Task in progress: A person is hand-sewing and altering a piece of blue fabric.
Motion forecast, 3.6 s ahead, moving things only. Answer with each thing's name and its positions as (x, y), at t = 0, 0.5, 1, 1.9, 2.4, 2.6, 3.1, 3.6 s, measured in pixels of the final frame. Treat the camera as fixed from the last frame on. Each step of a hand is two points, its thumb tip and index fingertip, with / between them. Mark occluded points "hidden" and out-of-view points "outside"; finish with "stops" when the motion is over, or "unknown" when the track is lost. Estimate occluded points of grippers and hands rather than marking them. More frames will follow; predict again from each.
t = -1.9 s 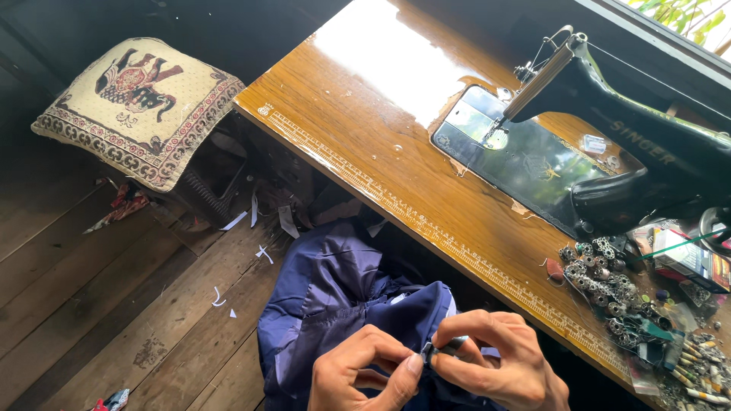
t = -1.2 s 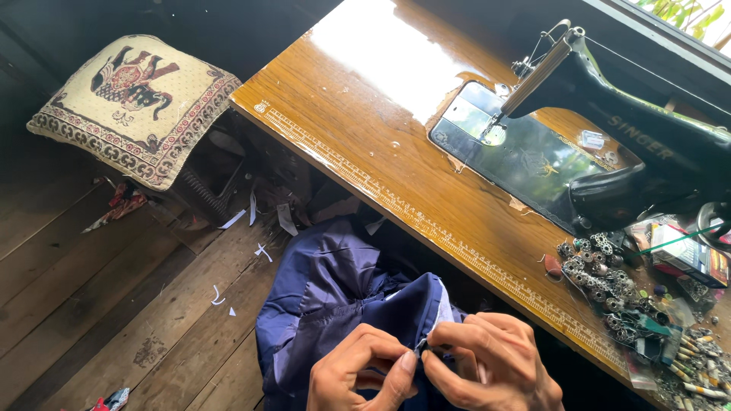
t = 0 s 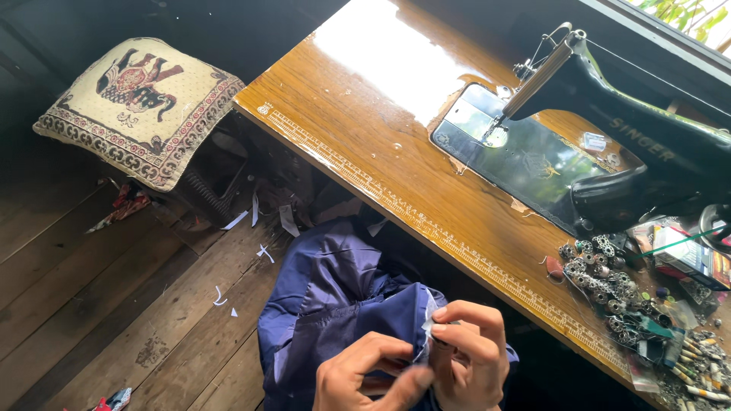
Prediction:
small dark razor blade: (448, 328) (441, 321) (442, 341) (434, 347) (428, 362) (428, 361) (431, 354) (427, 350)
left hand: (420, 357)/(417, 359) (394, 338)/(408, 348) (391, 343)/(398, 353) (400, 344)/(397, 361) (409, 351)/(404, 367) (407, 351)/(402, 367) stops
right hand: (432, 334)/(441, 331) (440, 322)/(445, 324) (446, 346)/(438, 348) (435, 349)/(431, 354) (448, 367)/(421, 379) (445, 362)/(425, 364) (452, 360)/(419, 364) (435, 352)/(417, 358)

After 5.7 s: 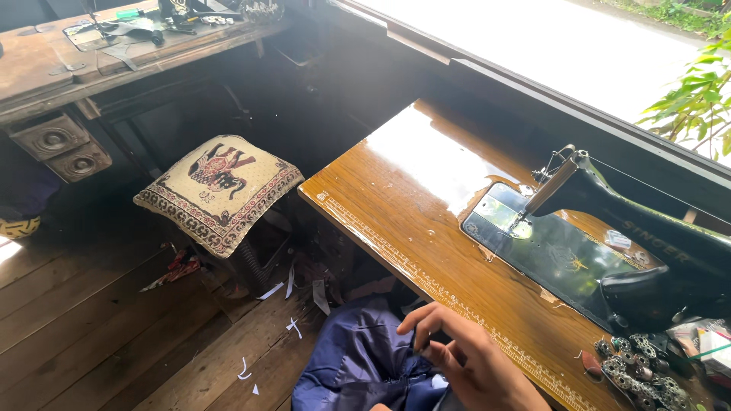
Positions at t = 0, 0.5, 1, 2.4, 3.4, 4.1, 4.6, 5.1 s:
navy blue satin-lined garment: hidden hidden (380, 363) (389, 372) (390, 373) (388, 372) (388, 371) (385, 380)
small dark razor blade: (440, 338) (480, 366) (463, 385) (468, 409) outside (463, 408) (472, 403) (415, 339)
right hand: (437, 342)/(423, 348) (471, 373)/(467, 374) (458, 383)/(457, 387) (476, 410)/outside (490, 404)/outside (482, 404)/outside (480, 402)/outside (411, 345)/(410, 344)

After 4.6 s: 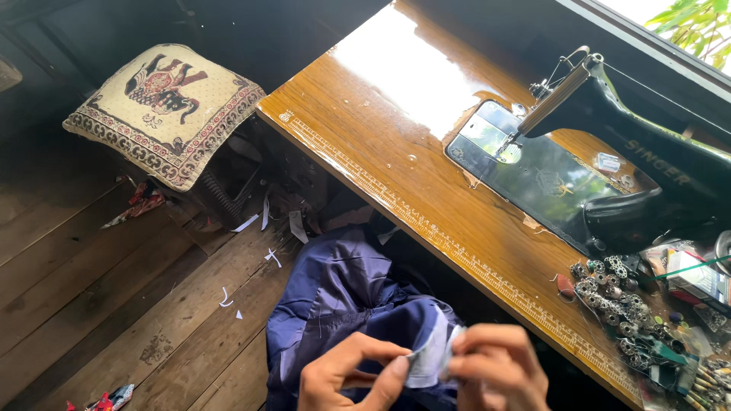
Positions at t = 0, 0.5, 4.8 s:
small dark razor blade: (452, 352) (390, 279) hidden
left hand: (404, 362)/(409, 354) (335, 350)/(342, 354) unknown
right hand: (462, 351)/(452, 359) (387, 285)/(385, 286) unknown

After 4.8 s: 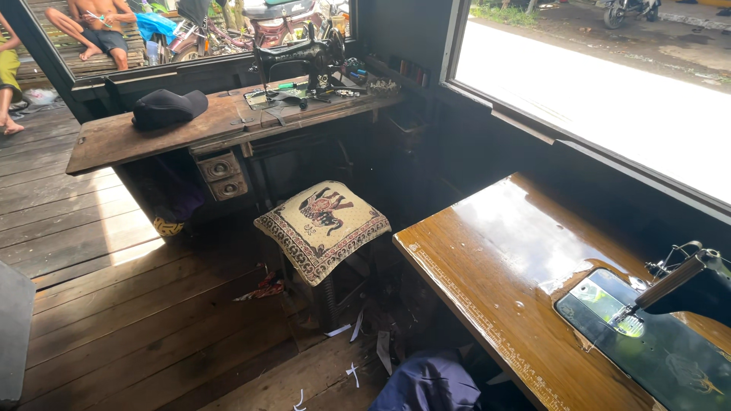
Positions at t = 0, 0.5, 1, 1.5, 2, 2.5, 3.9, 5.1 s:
navy blue satin-lined garment: hidden hidden (506, 391) (484, 376) (485, 401) (472, 392) outside outside
small dark razor blade: hidden hidden hidden (571, 317) (557, 360) (568, 389) hidden outside

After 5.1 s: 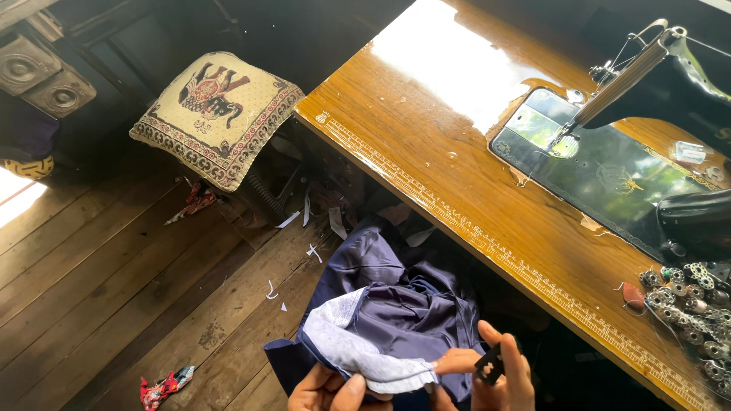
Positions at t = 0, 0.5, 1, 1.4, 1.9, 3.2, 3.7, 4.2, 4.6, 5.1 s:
navy blue satin-lined garment: (391, 320) (385, 318) (388, 321) (385, 322) (376, 322) (378, 322) (381, 319) (385, 312) stops
small dark razor blade: (492, 363) (472, 369) (446, 338) (436, 299) (453, 290) (442, 301) (459, 313) (454, 317) (431, 334) (419, 332)
left hand: (360, 375)/(362, 352) (393, 373)/(393, 365) (372, 339)/(370, 340) (377, 331)/(345, 308) (402, 357)/(398, 360) (408, 358)/(373, 314) (401, 350)/(388, 343) (401, 330)/(396, 333) stops
right hand: (424, 392)/(513, 334) (429, 377)/(486, 331) (415, 389)/(446, 307) (407, 356)/(425, 281) (427, 339)/(441, 274) (427, 349)/(434, 278) (424, 359)/(456, 285) (451, 332)/(447, 322) (430, 346)/(434, 334) (421, 344)/(420, 333)

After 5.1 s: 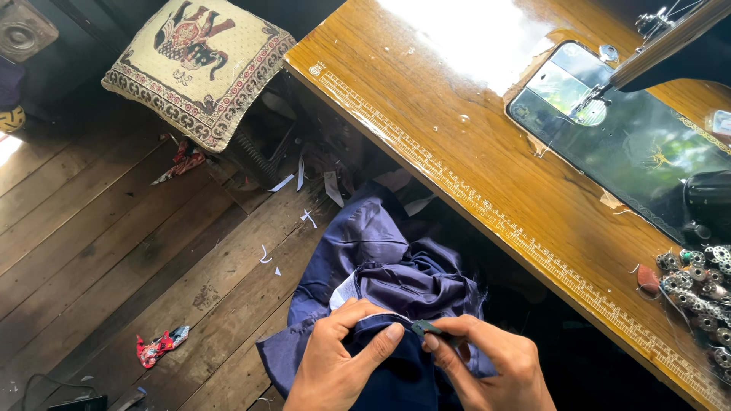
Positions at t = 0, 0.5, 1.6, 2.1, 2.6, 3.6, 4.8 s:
small dark razor blade: (425, 329) (424, 331) (445, 314) (427, 328) (423, 308) (429, 316) (430, 334)
left hand: (402, 330)/(403, 327) (405, 340)/(401, 330) (410, 341)/(402, 326) (406, 339)/(400, 334) (408, 341)/(378, 274) (423, 353)/(388, 298) (417, 346)/(406, 293)
right hand: (427, 343)/(426, 329) (425, 340)/(424, 330) (437, 324)/(433, 317) (419, 327)/(418, 324) (414, 319)/(415, 321) (425, 324)/(428, 318) (433, 342)/(433, 336)

